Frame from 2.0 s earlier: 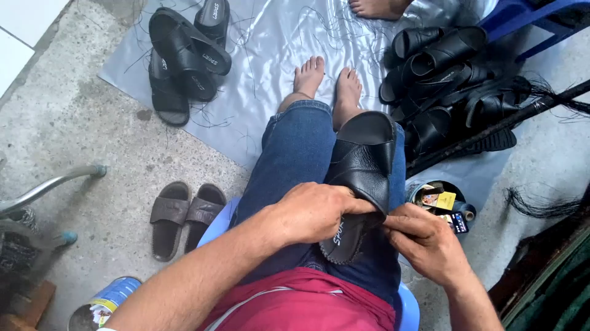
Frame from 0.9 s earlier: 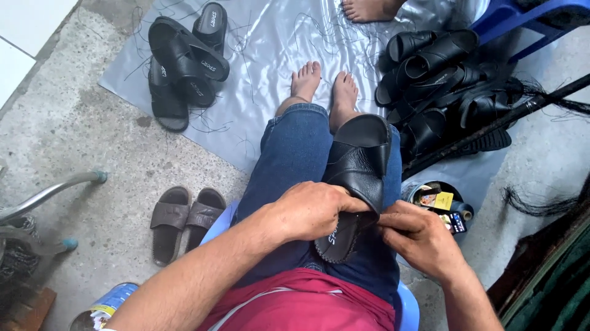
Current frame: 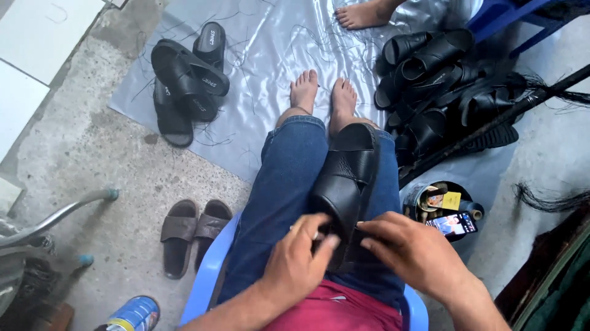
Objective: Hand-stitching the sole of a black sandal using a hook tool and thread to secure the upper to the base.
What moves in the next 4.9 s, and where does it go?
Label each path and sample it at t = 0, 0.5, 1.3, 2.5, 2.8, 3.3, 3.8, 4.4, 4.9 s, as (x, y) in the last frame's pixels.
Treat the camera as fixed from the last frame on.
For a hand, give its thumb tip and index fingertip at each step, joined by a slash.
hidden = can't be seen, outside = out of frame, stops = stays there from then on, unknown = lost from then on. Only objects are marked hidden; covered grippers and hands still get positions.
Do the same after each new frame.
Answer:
brass-handled hook awl: (361, 225) (368, 225) (368, 225) (365, 228) hidden hidden hidden (402, 241) (370, 247)
left hand: (333, 240)/(330, 221) (328, 250)/(336, 234) (292, 266)/(298, 268) (329, 247)/(360, 217) (333, 247)/(349, 223) (368, 250)/(367, 246) (364, 248)/(370, 239) (354, 242)/(350, 227) (338, 263)/(349, 254)
right hand: (365, 245)/(358, 229) (378, 242)/(362, 225) (379, 244)/(363, 226) (385, 252)/(361, 225) (431, 245)/(402, 219) (419, 269)/(380, 240) (417, 263)/(383, 237) (379, 232)/(371, 233) (361, 248)/(364, 231)

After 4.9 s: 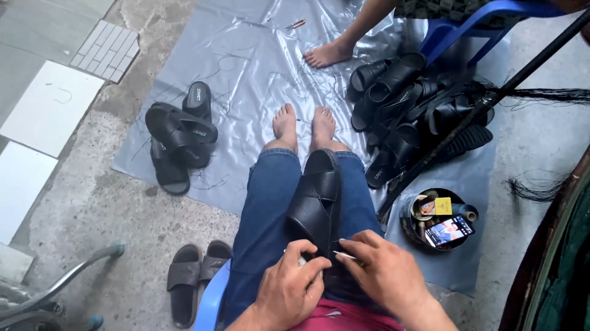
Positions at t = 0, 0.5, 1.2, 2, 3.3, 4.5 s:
brass-handled hook awl: (348, 257) (357, 261) (370, 267) (365, 247) hidden (332, 238)
left hand: (318, 275)/(326, 265) (312, 277)/(323, 266) (304, 278)/(317, 267) (303, 272)/(312, 286) (242, 253)/(240, 236) (321, 250)/(319, 254)
right hand: (339, 259)/(340, 243) (365, 271)/(378, 279) (345, 262)/(351, 232) (348, 240)/(346, 237) (363, 255)/(347, 235) (348, 249)/(330, 236)

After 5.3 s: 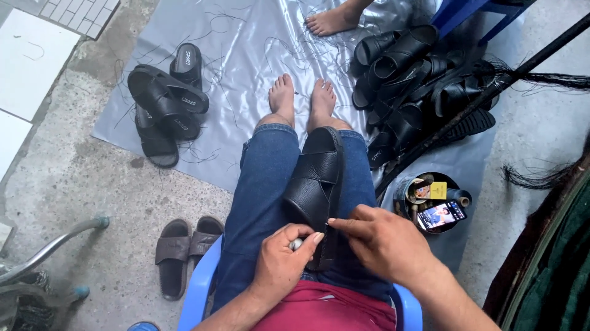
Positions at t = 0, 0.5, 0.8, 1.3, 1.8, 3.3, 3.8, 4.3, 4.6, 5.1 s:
brass-handled hook awl: (331, 224) (330, 224) (329, 224) (328, 224) hidden hidden (353, 234) (356, 233) (356, 229) (350, 247)
left hand: (319, 236)/(317, 241) (320, 237)/(318, 241) (306, 242)/(305, 238) (302, 239)/(305, 238) (301, 241)/(312, 216) (317, 256)/(319, 247) (292, 256)/(302, 248) (310, 253)/(302, 231) (297, 233)/(311, 234) (217, 228)/(211, 221)
right hand: (351, 237)/(329, 220) (334, 236)/(327, 223) (326, 240)/(326, 229) (331, 236)/(324, 225) (336, 239)/(327, 224) unknown

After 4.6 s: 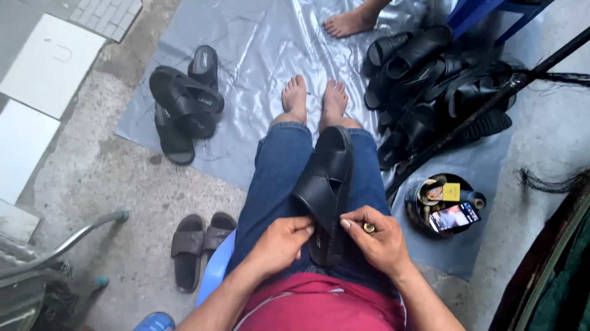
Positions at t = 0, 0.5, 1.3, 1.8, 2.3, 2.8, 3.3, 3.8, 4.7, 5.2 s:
black cross-strap sandal: (325, 190) (326, 195) (346, 196) (345, 203) (327, 202) (328, 197) (328, 196) (326, 199) (326, 197) (317, 195)
brass-handled hook awl: (367, 226) (361, 243) (392, 244) (391, 252) (365, 260) (354, 225) (346, 224) (344, 225) hidden hidden
left hand: (310, 229)/(324, 231) (235, 221)/(229, 215) (345, 257)/(333, 200) (338, 261)/(326, 211) (331, 256)/(325, 230) (338, 246)/(326, 240) (327, 250)/(324, 237) (333, 241)/(328, 243) (339, 244)/(337, 248) (330, 245)/(324, 256)
right hand: (345, 224)/(343, 222) (329, 250)/(360, 204) (364, 247)/(373, 209) (360, 254)/(379, 209) (342, 274)/(354, 225) (374, 233)/(352, 223) (368, 229)/(344, 222) (369, 229)/(342, 221) (362, 243)/(346, 224) (350, 236)/(334, 222)

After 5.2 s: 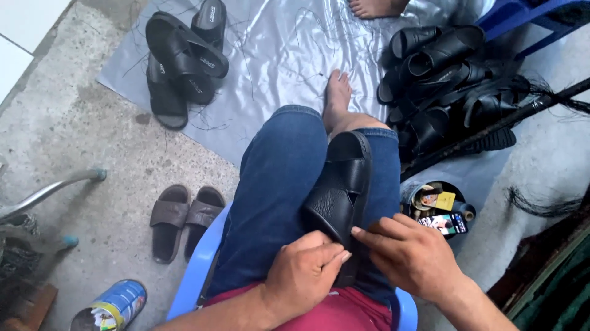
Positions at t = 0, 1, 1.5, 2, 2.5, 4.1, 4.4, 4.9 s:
black cross-strap sandal: (339, 198) (347, 195) (346, 202) (344, 200) (353, 200) (349, 204) stops
brass-handled hook awl: hidden hidden (363, 232) (361, 232) hidden hidden (396, 249) (394, 248)
left hand: (347, 255)/(337, 266) (357, 264)/(359, 248) (322, 258)/(329, 263) (335, 246)/(326, 249) (353, 263)/(352, 231) (331, 259)/(331, 244) (325, 269)/(330, 266) (339, 263)/(338, 249)
right hand: (367, 247)/(353, 229) (375, 241)/(371, 232) (370, 244)/(360, 234) (366, 244)/(356, 233) (413, 262)/(382, 232) (418, 238)/(432, 216) (378, 245)/(376, 240) (373, 239)/(370, 236)

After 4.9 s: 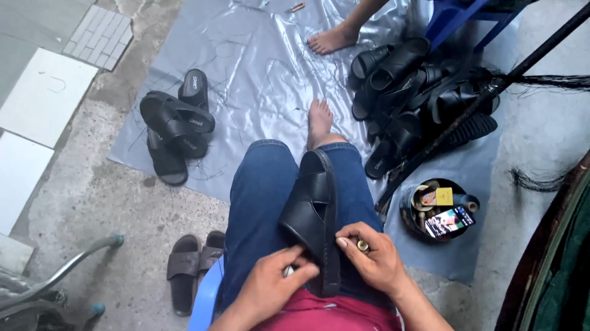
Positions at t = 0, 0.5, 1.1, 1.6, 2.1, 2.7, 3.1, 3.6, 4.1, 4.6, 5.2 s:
brass-handled hook awl: (361, 245) (365, 247) (335, 232) (331, 237) (325, 240) hidden hidden hidden (329, 238) (334, 243) (340, 249)
left hand: (311, 268)/(311, 256) (249, 275)/(261, 288) (313, 258)/(303, 257) (314, 255)/(310, 256) (314, 254)/(314, 257) (321, 255)/(320, 256) (322, 257)/(322, 253) (294, 264)/(300, 266) (309, 259)/(300, 261) (335, 262)/(332, 241) (322, 265)/(323, 260)
right hand: (340, 241)/(339, 239) (341, 249)/(341, 248) (310, 235)/(314, 243) (346, 252)/(328, 230) (350, 252)/(322, 234) (344, 257)/(326, 235) (338, 246)/(344, 247) (339, 248)/(329, 241) (343, 253)/(326, 237) (378, 263)/(343, 238) (338, 253)/(339, 241)

